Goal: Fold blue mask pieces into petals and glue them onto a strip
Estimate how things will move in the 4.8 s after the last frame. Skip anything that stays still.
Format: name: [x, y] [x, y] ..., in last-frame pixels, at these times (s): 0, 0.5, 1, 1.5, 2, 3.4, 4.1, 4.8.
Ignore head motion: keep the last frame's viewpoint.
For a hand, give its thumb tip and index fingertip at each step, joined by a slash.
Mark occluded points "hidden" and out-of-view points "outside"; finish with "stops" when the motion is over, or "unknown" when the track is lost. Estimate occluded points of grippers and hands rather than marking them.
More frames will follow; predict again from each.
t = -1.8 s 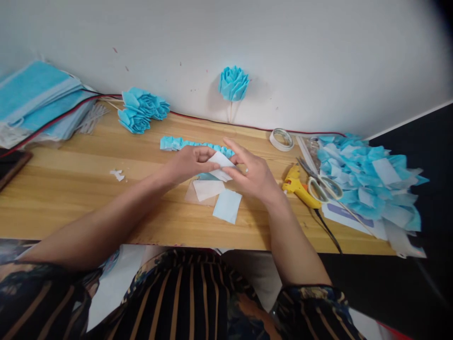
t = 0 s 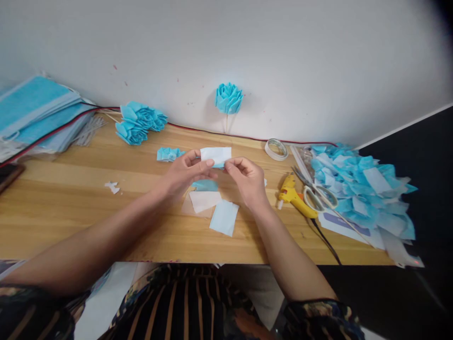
blue and white mask piece: [216, 157] [212, 157] [225, 160] [223, 187] [223, 159] [214, 160] [212, 158] [217, 158]
left hand: [216, 161]/[209, 160] [210, 164]/[202, 160] [216, 171]/[208, 143] [222, 179]/[222, 164] [220, 170]/[217, 174] [215, 164]/[209, 169] [216, 165]/[213, 169] [218, 164]/[214, 168]
right hand: [225, 164]/[224, 167] [233, 159]/[235, 149] [224, 171]/[233, 140] [228, 187]/[224, 186] [222, 169]/[234, 147] [218, 176]/[211, 177] [221, 168]/[221, 170] [221, 167]/[220, 167]

